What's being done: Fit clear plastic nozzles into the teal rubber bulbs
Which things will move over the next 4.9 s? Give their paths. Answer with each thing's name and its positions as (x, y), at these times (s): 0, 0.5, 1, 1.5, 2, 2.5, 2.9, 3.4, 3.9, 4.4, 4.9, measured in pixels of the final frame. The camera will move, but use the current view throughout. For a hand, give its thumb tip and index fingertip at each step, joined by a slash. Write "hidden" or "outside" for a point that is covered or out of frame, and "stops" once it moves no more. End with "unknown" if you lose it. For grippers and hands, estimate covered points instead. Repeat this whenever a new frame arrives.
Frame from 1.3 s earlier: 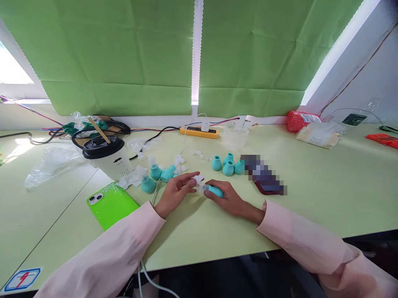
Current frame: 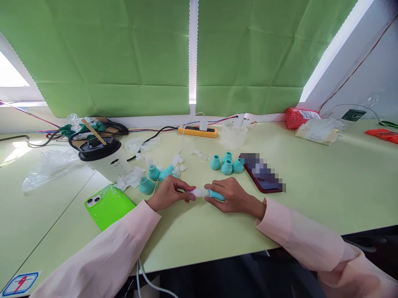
teal rubber bulb: (216, 195) (218, 194) (218, 197) (211, 197) (208, 178) (210, 174) stops
clear plastic nozzle tip: (196, 193) (197, 195) (197, 198) (195, 181) (212, 166) (213, 160) stops
left hand: (196, 198)/(198, 193) (199, 201)/(202, 198) (199, 203)/(202, 198) (188, 179)/(190, 166) (184, 183)/(188, 170) (177, 183)/(182, 180) (183, 175)/(186, 171) (198, 163)/(210, 159) (184, 155)/(188, 159) (183, 172)/(184, 173) (203, 188)/(203, 193)
right hand: (208, 199)/(204, 190) (207, 201)/(205, 197) (207, 201)/(207, 205) (201, 194)/(199, 191) (207, 175)/(208, 171) (210, 172)/(211, 163) (208, 173)/(209, 165) (211, 172)/(213, 159) (210, 174)/(215, 159) (211, 178)/(219, 159) (206, 193)/(202, 189)

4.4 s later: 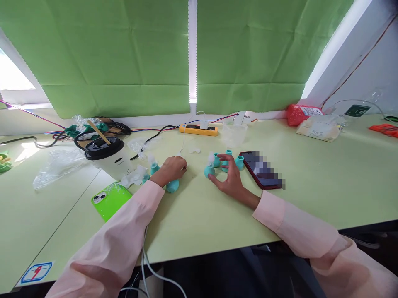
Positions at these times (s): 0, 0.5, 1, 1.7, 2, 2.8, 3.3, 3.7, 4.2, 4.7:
clear plastic nozzle base: hidden hidden (197, 189) (198, 183) (198, 184) (199, 196) (198, 193) (200, 194) stops
left hand: (185, 169)/(185, 171) (204, 185)/(203, 189) (195, 189)/(202, 179) (200, 186)/(198, 183) (198, 181)/(188, 185) (202, 186)/(200, 191) (201, 183)/(198, 190) (202, 184)/(205, 188) (204, 189)/(208, 191) (202, 186)/(208, 188)
right hand: (211, 175)/(219, 156) (206, 189)/(203, 185) (205, 187)/(205, 182) (206, 180)/(205, 182) (208, 178)/(206, 180) (204, 195)/(201, 193) (205, 198)/(198, 193) (204, 192)/(202, 185) (202, 196)/(198, 185) (203, 194)/(197, 182)

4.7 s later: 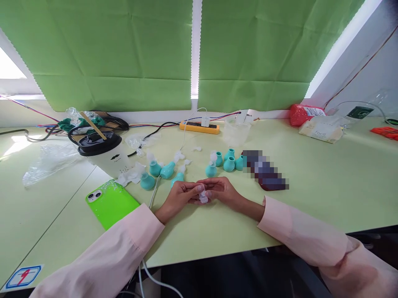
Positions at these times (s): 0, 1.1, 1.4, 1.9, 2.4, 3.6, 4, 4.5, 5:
teal rubber bulb: (229, 165) (229, 165) (230, 165) (218, 183) (216, 188) (215, 193) (195, 194) (200, 200) (203, 199)
clear plastic nozzle base: (203, 196) (200, 188) (199, 184) (196, 181) (197, 185) (201, 191) (190, 177) (203, 189) (206, 189)
left hand: (204, 187)/(210, 189) (205, 192)/(207, 186) (203, 187)/(203, 172) (201, 186)/(196, 180) (202, 189)/(199, 181) (205, 197)/(206, 192) (195, 180)/(198, 177) (206, 192)/(214, 185) (193, 166)/(197, 160)
right hand: (205, 195)/(198, 182) (225, 165)/(227, 153) (228, 161)/(236, 160) (218, 188)/(222, 179) (208, 192)/(208, 184) (206, 207)/(208, 196) (209, 192)/(209, 179) (201, 205)/(199, 190) (205, 200)/(205, 193)

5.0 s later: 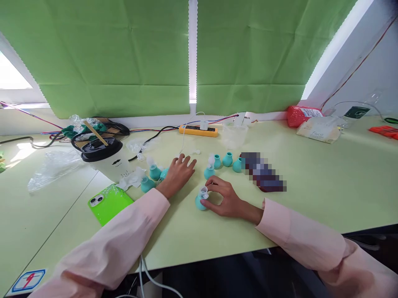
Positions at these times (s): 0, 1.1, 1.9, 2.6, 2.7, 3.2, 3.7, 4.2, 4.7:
teal rubber bulb: (201, 201) (217, 192) (214, 195) (214, 193) (212, 194) (223, 180) (225, 172) (222, 174) (222, 174)
clear plastic nozzle base: (204, 192) (202, 189) (202, 190) (200, 188) (200, 189) (216, 173) (226, 162) (224, 166) (224, 166)
clear plastic nozzle tip: hidden (190, 185) (192, 187) (193, 183) (193, 184) (212, 166) (227, 155) (225, 160) (225, 160)
left hand: (192, 169)/(196, 164) (192, 190)/(192, 182) (192, 191)/(195, 191) (192, 187)/(195, 188) (192, 185)/(195, 184) (184, 181)/(186, 174) (189, 154)/(196, 144) (184, 149)/(190, 144) (194, 163)/(194, 159)
right hand: (203, 202)/(204, 196) (209, 196)/(204, 185) (205, 199)/(203, 189) (204, 198)/(202, 188) (204, 198)/(202, 188) (215, 179)/(217, 174) (223, 167)/(227, 161) (221, 171)/(225, 162) (220, 171)/(224, 162)

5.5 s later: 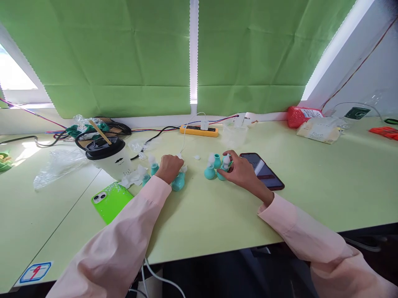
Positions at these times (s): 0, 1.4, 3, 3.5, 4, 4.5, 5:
teal bulb with clear nozzle: (178, 181) (190, 180) (175, 180) stops
left hand: (179, 165)/(178, 168) (203, 190)/(200, 197) (203, 191)/(199, 184) (203, 191)/(199, 185) (207, 199)/(204, 189) (206, 196)/(203, 189) (204, 195)/(200, 189)
right hand: (220, 170)/(224, 157) (204, 197)/(201, 192) outside unknown

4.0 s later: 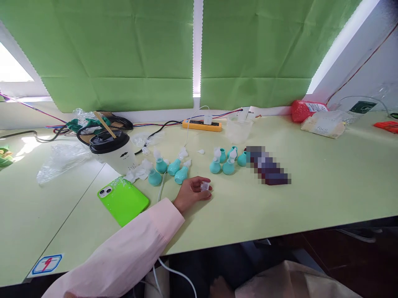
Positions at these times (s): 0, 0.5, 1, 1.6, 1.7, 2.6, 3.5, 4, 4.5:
clear plastic nozzle base: (205, 187) (203, 187) (202, 185) (203, 183) (203, 183) (205, 185) (208, 186) (210, 183) (212, 191)
left hand: (215, 193)/(211, 183) (213, 189)/(210, 183) (211, 188)/(206, 183) (212, 188)/(208, 183) (212, 188)/(208, 182) (211, 189)/(211, 181) (214, 190)/(212, 183) (211, 189)/(212, 179) (198, 169)/(200, 162)

